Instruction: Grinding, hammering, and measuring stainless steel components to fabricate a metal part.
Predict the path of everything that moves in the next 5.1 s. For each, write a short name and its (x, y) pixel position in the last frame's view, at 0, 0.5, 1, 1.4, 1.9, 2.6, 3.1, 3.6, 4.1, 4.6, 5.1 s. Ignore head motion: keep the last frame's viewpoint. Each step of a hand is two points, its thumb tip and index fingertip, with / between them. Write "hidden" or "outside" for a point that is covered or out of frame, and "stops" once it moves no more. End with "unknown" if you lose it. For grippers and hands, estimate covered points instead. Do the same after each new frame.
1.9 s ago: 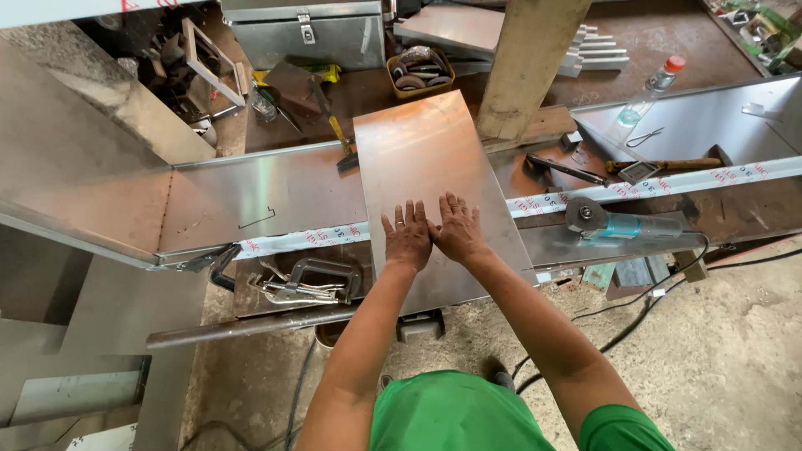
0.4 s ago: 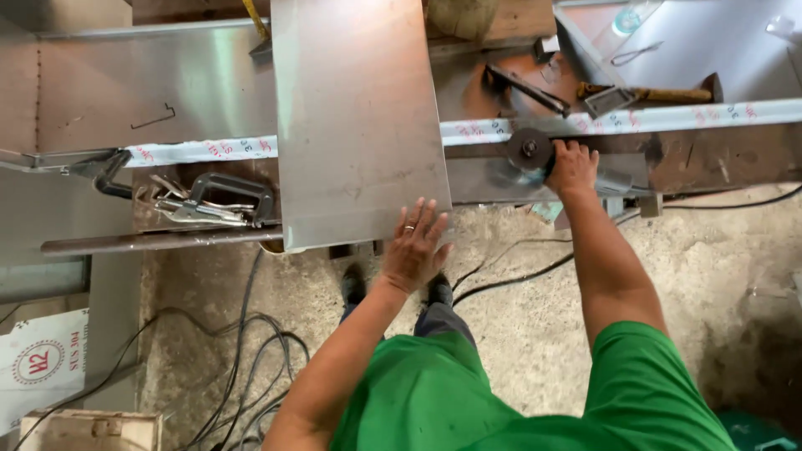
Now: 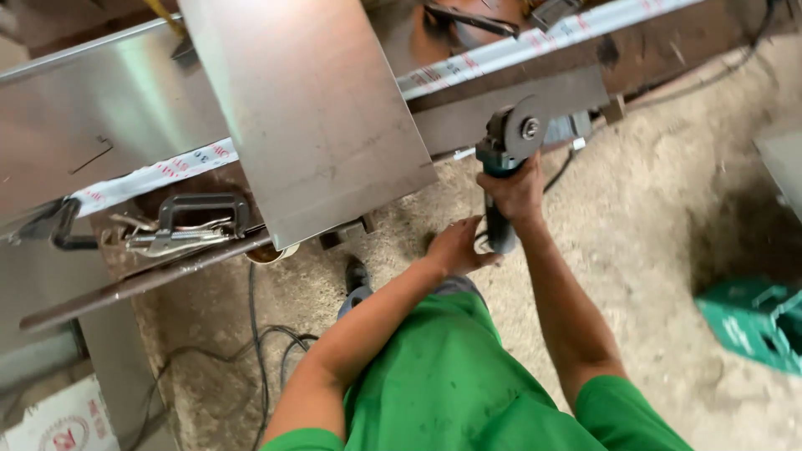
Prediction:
rectangular stainless steel sheet: (307, 100) (307, 100) (307, 100) (307, 100) (330, 126) stops
teal angle grinder: (504, 169) (508, 290) (525, 251) (528, 238) (528, 239) (524, 232) stops
left hand: (499, 257)/(484, 220) (493, 354)/(502, 344) (520, 314)/(522, 299) (420, 198)/(427, 209) (399, 172)/(406, 176) stops
right hand: (480, 175)/(513, 138) (543, 301)/(503, 267) (559, 240)/(513, 235) (509, 233)/(513, 229) (504, 236)/(512, 220) (498, 232)/(512, 211) stops

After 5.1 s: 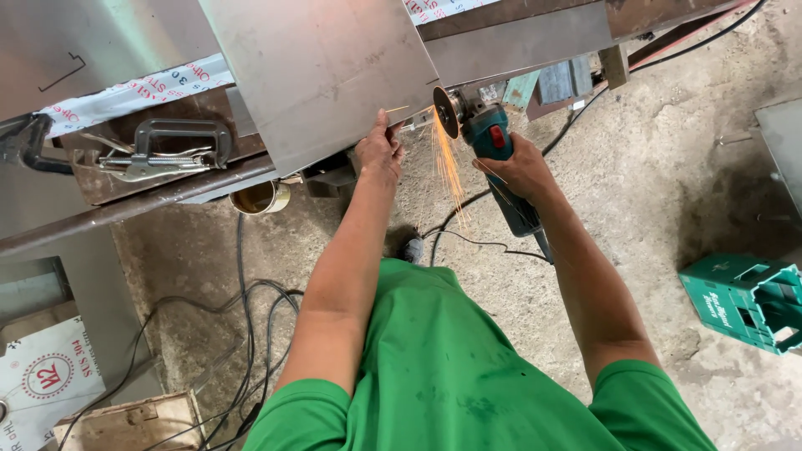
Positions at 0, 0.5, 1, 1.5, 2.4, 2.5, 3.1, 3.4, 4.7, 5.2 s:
teal angle grinder: (499, 154) (499, 156) (502, 159) (497, 160) (501, 155) (509, 150) (511, 143) (510, 145) (502, 134) (506, 143)
left hand: (382, 109)/(389, 124) (383, 109)/(387, 124) (379, 111)/(385, 116) (380, 111)/(389, 118) (385, 115)/(394, 121) (388, 116)/(394, 122) (398, 127)/(404, 129) stops
right hand: (476, 165)/(494, 151) (474, 168)/(494, 152) (479, 171)/(496, 154) (476, 173)/(496, 155) (480, 167)/(493, 153) (488, 158)/(499, 145) (491, 154)/(508, 141) (490, 157)/(508, 146) (480, 144)/(496, 130) (486, 154)/(497, 145)

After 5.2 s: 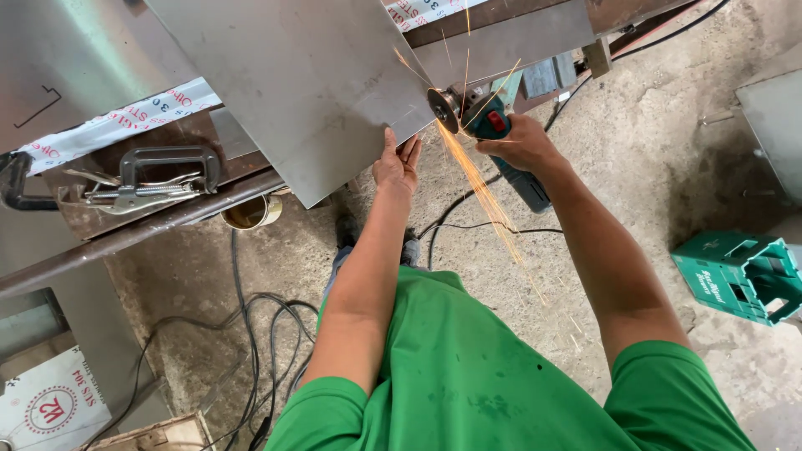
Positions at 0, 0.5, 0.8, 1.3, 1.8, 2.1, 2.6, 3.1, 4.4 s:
rectangular stainless steel sheet: (296, 78) (297, 77) (296, 78) (296, 79) (298, 79) (296, 79) (295, 78) (296, 73) (342, 58)
teal angle grinder: (499, 139) (499, 137) (498, 137) (497, 139) (498, 140) (497, 137) (493, 138) (501, 136) (511, 64)
left hand: (390, 129)/(392, 132) (391, 130)/(394, 132) (390, 131)/(395, 135) (389, 130)/(394, 135) (389, 128)/(395, 133) (390, 126)/(394, 134) (389, 126)/(391, 133) (387, 123)/(391, 129) (436, 185)/(437, 192)
right hand: (479, 151)/(489, 141) (478, 151)/(488, 137) (478, 151)/(489, 138) (477, 152)/(491, 138) (478, 152)/(494, 142) (476, 150)/(491, 138) (474, 149)/(489, 136) (478, 147)/(493, 138) (516, 83)/(513, 56)

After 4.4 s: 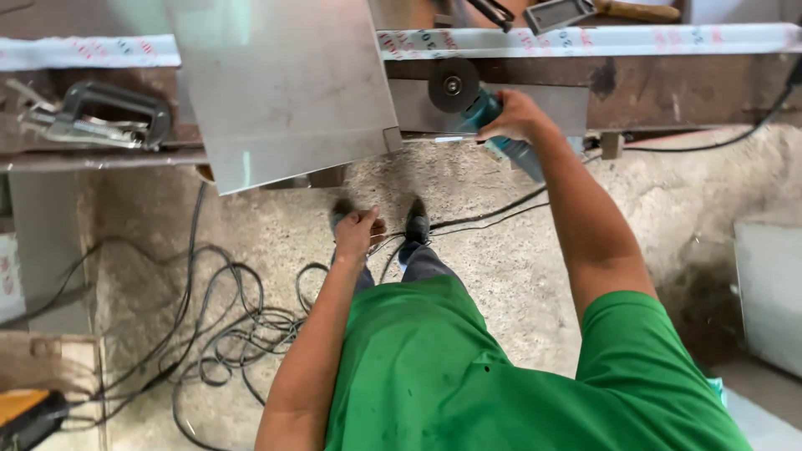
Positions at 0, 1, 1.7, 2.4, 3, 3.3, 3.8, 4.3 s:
rectangular stainless steel sheet: (283, 78) (283, 78) (283, 78) (283, 78) (260, 102) (265, 82) (268, 24) (265, 33)
teal angle grinder: (487, 118) (484, 99) stops
dark locking pliers: (490, 11) outside (469, 118) (425, 149) (420, 166) (428, 122) outside outside
left hand: (374, 209)/(376, 215) (325, 235)/(329, 242) (436, 209)/(432, 188) (348, 171)/(359, 185) (317, 162)/(328, 170) (322, 162)/(332, 168) (338, 154)/(346, 161) (335, 166)/(344, 174)
right hand: (480, 140)/(488, 111) outside (445, 151)/(438, 146) (441, 170)/(429, 158) (416, 185)/(426, 189) (453, 138)/(459, 127) outside outside

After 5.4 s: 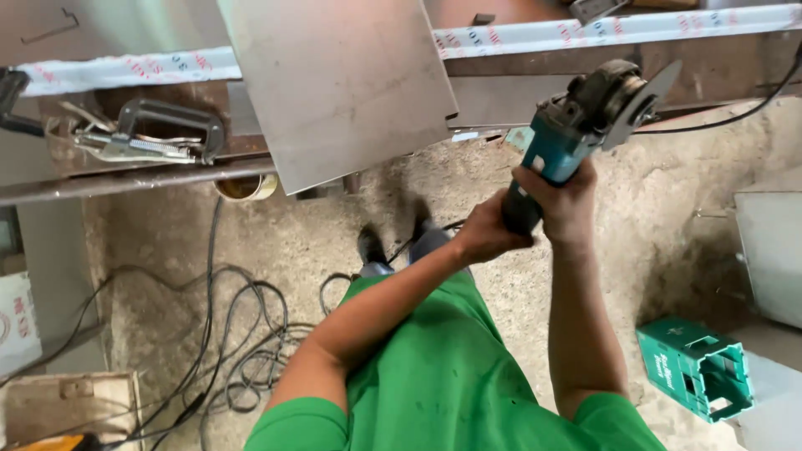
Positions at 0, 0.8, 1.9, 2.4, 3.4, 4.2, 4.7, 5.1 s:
rectangular stainless steel sheet: (338, 75) (338, 75) (338, 89) (339, 90) (340, 94) stops
teal angle grinder: (564, 140) (537, 162) (521, 162) (515, 162) stops
left hand: (537, 247)/(528, 207) (551, 237)/(545, 231) (410, 140)/(414, 142) (410, 141)/(415, 143) stops
right hand: (526, 169)/(544, 148) (580, 152)/(527, 155) (500, 174)/(516, 156) (492, 176)/(507, 154) (487, 176)/(503, 156) (489, 170)/(499, 154) (487, 172)/(497, 155) (483, 175)/(496, 155)

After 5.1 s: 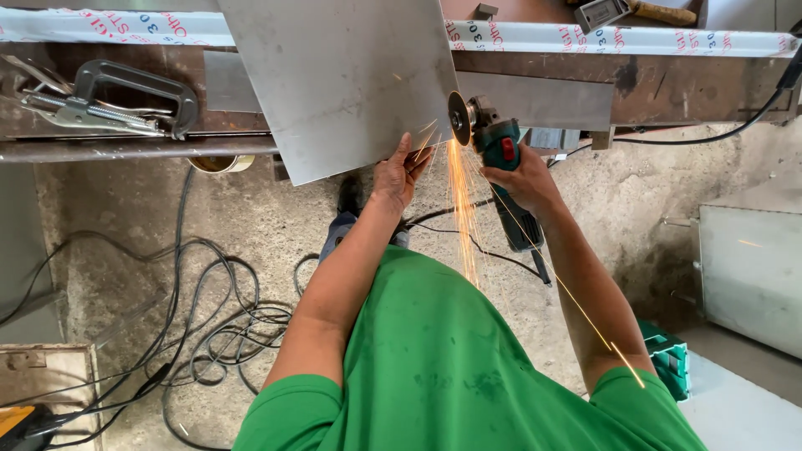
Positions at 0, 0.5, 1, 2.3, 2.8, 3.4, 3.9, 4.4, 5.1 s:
right hand: (479, 174)/(492, 155) (481, 175)/(494, 159) (481, 173)/(494, 158) (480, 174)/(497, 158) (499, 175)/(513, 160) (491, 180)/(505, 159) (489, 180)/(502, 157) (486, 177)/(501, 154) (485, 172)/(500, 157)

